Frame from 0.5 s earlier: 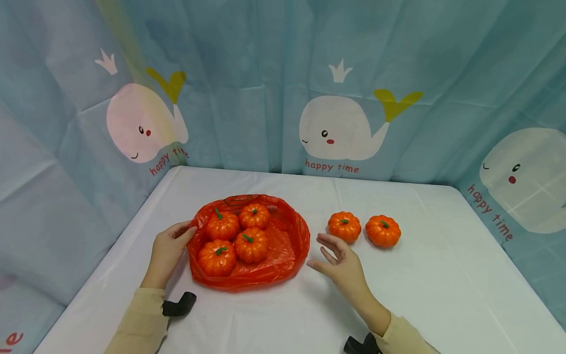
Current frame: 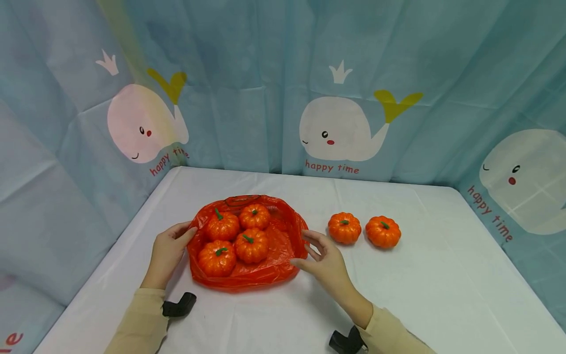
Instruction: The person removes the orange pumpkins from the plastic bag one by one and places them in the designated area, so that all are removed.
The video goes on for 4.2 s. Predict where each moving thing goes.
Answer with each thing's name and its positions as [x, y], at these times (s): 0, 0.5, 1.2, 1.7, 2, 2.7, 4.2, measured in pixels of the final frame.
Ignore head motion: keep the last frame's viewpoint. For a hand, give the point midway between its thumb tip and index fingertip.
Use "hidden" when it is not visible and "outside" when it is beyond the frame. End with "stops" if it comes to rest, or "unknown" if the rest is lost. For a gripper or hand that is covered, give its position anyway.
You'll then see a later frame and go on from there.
small orange pumpkin: [252, 246] [252, 246] [252, 246] [252, 246] [252, 245] [252, 245] [263, 241]
right hand: [291, 247] [274, 245] [255, 239] [249, 240] [247, 241] [247, 244] [259, 239]

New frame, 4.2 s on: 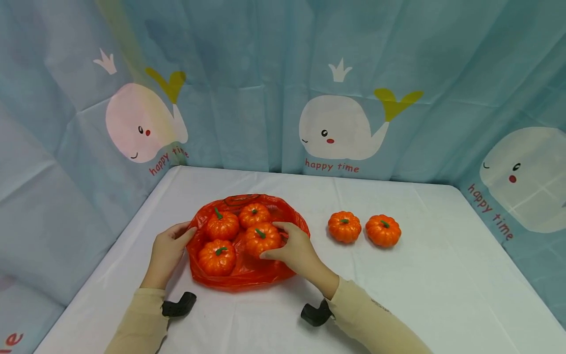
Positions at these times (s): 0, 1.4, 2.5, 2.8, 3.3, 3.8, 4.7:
small orange pumpkin: [263, 240] [312, 253] [354, 260] [370, 262] [394, 259] [413, 255] [431, 236]
right hand: [259, 239] [310, 253] [356, 263] [372, 265] [399, 261] [420, 256] [441, 237]

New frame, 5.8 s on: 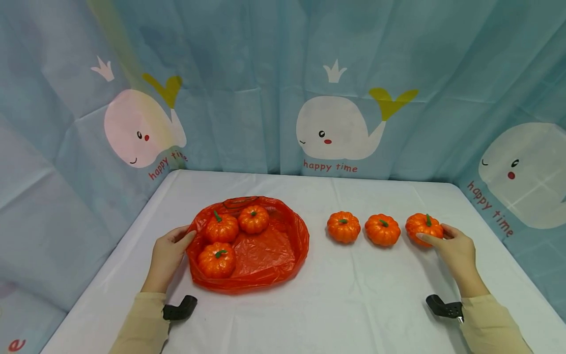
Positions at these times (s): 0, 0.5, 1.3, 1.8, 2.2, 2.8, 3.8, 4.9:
right hand: [432, 230] [432, 230] [431, 232] [431, 232] [431, 231] [428, 221] [365, 217] [283, 217]

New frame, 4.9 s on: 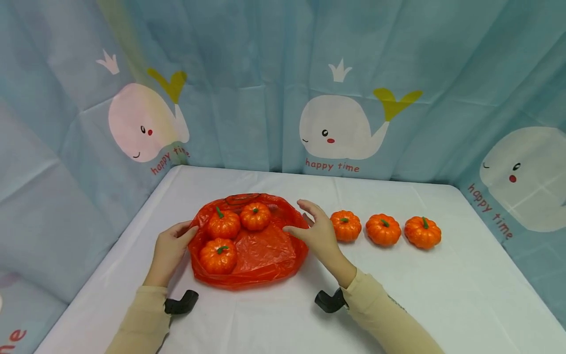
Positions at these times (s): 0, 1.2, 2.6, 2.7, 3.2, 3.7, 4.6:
right hand: [285, 215] [252, 218] [249, 217] [249, 217] [250, 215] [250, 215] [257, 221]

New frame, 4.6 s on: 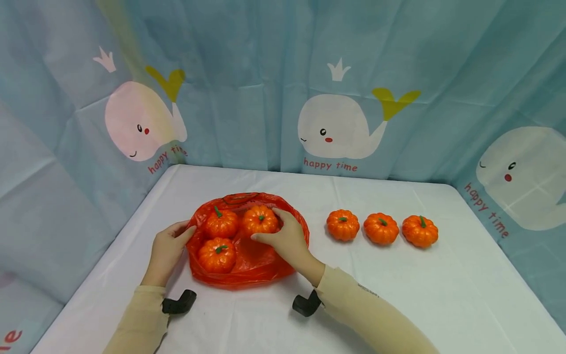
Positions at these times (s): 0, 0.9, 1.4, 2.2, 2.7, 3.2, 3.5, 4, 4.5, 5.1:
small orange pumpkin: [260, 222] [311, 243] [335, 252] [348, 261] [349, 264] stops
right hand: [256, 221] [309, 245] [334, 254] [347, 264] [348, 266] [349, 268] [349, 269] [350, 271] [351, 271] [345, 250]

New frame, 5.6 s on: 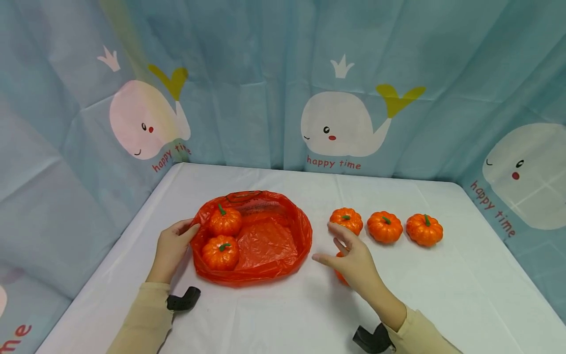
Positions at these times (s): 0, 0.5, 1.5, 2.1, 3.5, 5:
right hand: [315, 240] [289, 231] [244, 215] [229, 214] [220, 218] [222, 217]

